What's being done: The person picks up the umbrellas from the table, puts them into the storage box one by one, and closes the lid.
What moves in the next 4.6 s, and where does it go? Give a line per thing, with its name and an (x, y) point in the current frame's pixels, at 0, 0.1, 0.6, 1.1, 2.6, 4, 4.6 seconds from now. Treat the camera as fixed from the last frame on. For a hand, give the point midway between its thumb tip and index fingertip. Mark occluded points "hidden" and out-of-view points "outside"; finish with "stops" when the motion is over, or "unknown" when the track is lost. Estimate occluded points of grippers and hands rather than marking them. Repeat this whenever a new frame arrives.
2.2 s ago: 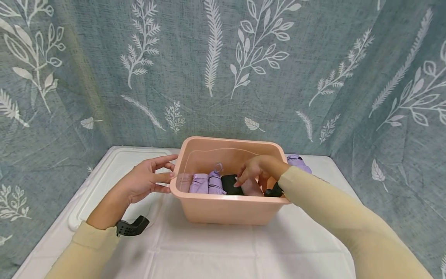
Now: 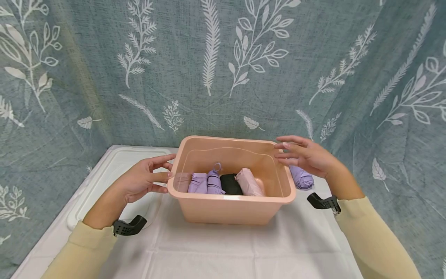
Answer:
right hand: (270, 143) (274, 141) (292, 143) (295, 150) (285, 165) stops

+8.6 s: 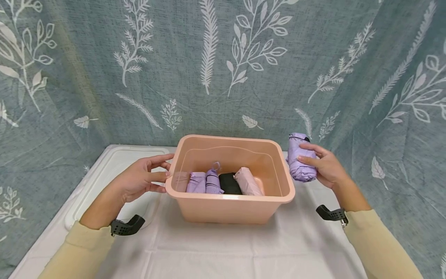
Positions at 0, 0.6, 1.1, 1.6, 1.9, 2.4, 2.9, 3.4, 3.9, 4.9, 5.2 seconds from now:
lavender folded umbrella: (301, 157) (297, 153) (280, 153) (266, 152) (261, 157) (254, 165) (252, 170) (254, 176) (258, 179) stops
right hand: (286, 151) (281, 146) (263, 145) (251, 143) (244, 147) (235, 156) (232, 164) (236, 171) (239, 174) (248, 169) (250, 163)

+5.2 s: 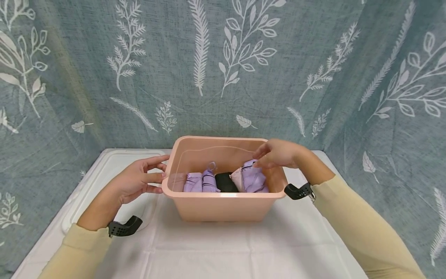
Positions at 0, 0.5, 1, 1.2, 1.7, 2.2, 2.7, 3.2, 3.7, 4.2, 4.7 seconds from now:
left hand: (164, 165) (162, 165) (160, 168) (157, 169) (140, 173) (125, 176) (118, 178) (120, 176) stops
right hand: (245, 161) (249, 160) (261, 165) (264, 169) (267, 180) (266, 188) (264, 196) stops

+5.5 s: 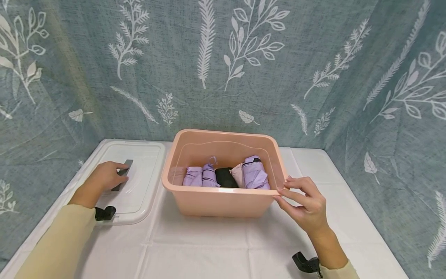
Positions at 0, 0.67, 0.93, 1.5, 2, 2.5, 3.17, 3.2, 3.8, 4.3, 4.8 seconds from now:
white box lid with gray handle: (122, 176) (121, 176) (122, 177) (122, 176) (123, 165) (127, 154) (131, 140) (131, 139) (145, 133) (170, 133) (196, 138)
left hand: (122, 171) (123, 172) (124, 172) (123, 171) (122, 160) (127, 148) (127, 134) (128, 134) (140, 128) (165, 129) (188, 135)

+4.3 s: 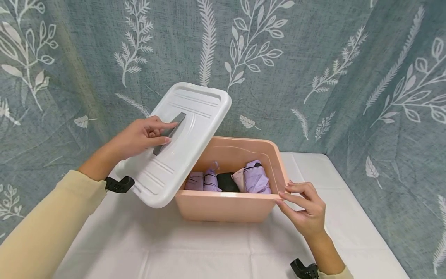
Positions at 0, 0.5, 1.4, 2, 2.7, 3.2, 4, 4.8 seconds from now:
white box lid with gray handle: (172, 136) (198, 142) (219, 148) (225, 154) (228, 160) stops
left hand: (167, 133) (190, 139) (215, 148) (221, 155) (225, 160) (226, 162) (215, 161) (181, 144)
right hand: (268, 195) (268, 195) (270, 196) (278, 192) (271, 193) stops

